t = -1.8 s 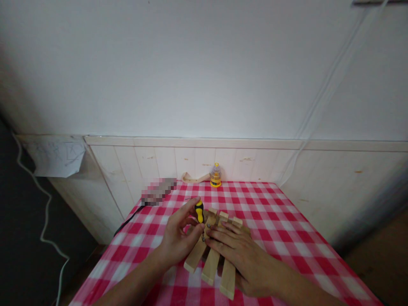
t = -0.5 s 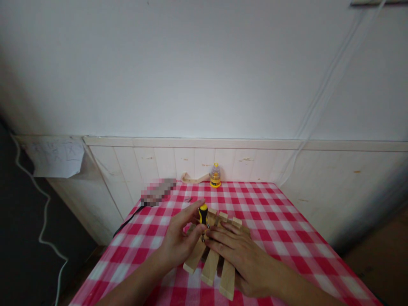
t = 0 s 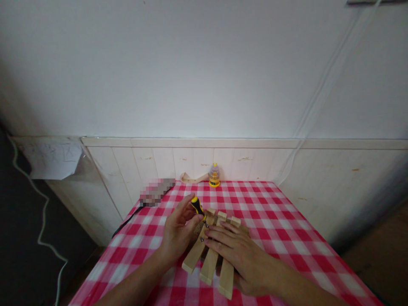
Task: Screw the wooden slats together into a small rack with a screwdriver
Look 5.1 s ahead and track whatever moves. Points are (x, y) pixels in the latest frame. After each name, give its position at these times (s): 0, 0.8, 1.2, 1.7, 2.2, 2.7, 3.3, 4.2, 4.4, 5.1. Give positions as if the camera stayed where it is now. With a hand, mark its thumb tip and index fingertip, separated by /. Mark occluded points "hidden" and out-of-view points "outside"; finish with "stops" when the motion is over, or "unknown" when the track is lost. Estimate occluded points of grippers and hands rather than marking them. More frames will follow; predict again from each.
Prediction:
yellow and black screwdriver: (199, 210) (201, 211) (202, 212) (203, 210) (204, 212) (204, 212) (206, 212) (199, 216) (200, 218) (200, 220)
left hand: (201, 214)/(194, 194) (202, 216)/(197, 197) (205, 220)/(199, 199) (202, 216)/(200, 196) (204, 219)/(203, 201) (203, 218)/(203, 200) (203, 219)/(205, 201) (200, 221)/(199, 200) (200, 222)/(200, 202) (201, 225)/(201, 205)

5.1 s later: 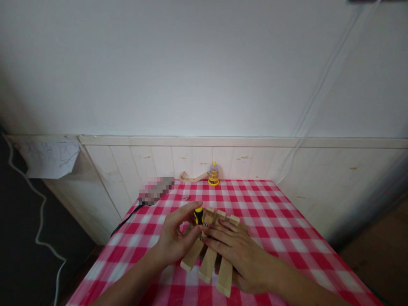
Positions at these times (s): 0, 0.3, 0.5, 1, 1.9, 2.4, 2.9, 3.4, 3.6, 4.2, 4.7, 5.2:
yellow and black screwdriver: (199, 218) (199, 218) (199, 219) (197, 219) (203, 216) (201, 202) (205, 205) (206, 205) stops
left hand: (201, 224)/(200, 203) (198, 223)/(201, 203) (196, 224)/(201, 204) (201, 222)/(199, 202) (203, 222)/(207, 203) (203, 202)/(200, 185) (204, 207)/(203, 190) (205, 209)/(205, 191) (205, 211)/(208, 193) (204, 212)/(211, 198) (207, 208)/(214, 198) (209, 209)/(214, 200)

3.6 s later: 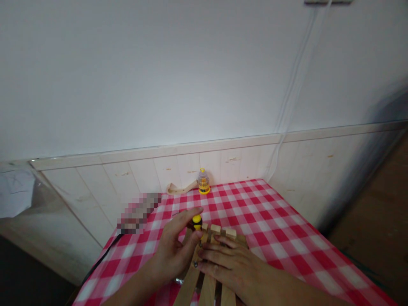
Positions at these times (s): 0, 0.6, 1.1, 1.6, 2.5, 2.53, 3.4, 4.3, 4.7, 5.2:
yellow and black screwdriver: (198, 225) (198, 229) (198, 228) (197, 227) (196, 224) (195, 222) (184, 243) (181, 239) (185, 249) (185, 246)
left hand: (196, 229)/(197, 208) (194, 232)/(200, 215) (198, 227)/(204, 214) (199, 228)/(204, 217) (195, 224)/(196, 203) (195, 223)/(194, 202) (180, 247)/(179, 224) (182, 239)/(174, 220) (182, 258)/(176, 236) (180, 253)/(178, 230)
right hand: (216, 304)/(192, 266) (216, 304)/(194, 267) (216, 303)/(193, 266) outside/(194, 267) outside/(194, 268) outside/(194, 268) outside/(193, 269) stops

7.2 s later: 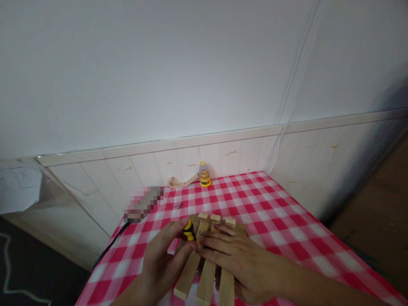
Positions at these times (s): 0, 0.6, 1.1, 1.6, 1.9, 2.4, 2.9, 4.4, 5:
yellow and black screwdriver: (190, 232) (191, 232) (190, 233) (191, 232) (192, 233) (190, 236) (190, 233) (190, 219) (194, 221)
left hand: (187, 242)/(183, 222) (185, 245)/(182, 220) (189, 244)/(181, 223) (186, 246)/(181, 220) (186, 247)/(182, 221) (188, 250)/(180, 226) (189, 244)/(182, 219) (194, 227)/(191, 210) (196, 228)/(198, 218)

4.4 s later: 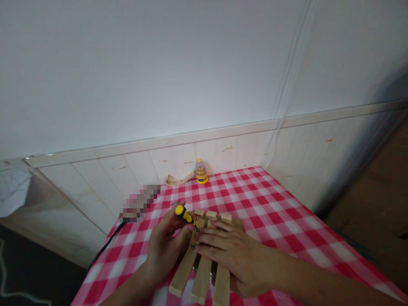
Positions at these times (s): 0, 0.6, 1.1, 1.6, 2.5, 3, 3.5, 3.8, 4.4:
left hand: (190, 224)/(187, 207) (191, 224)/(194, 214) (186, 226)/(178, 204) (188, 225)/(182, 205) (186, 228)/(183, 208) (186, 226)/(180, 202) (186, 226)/(180, 202) (186, 228)/(180, 205) (189, 226)/(183, 205)

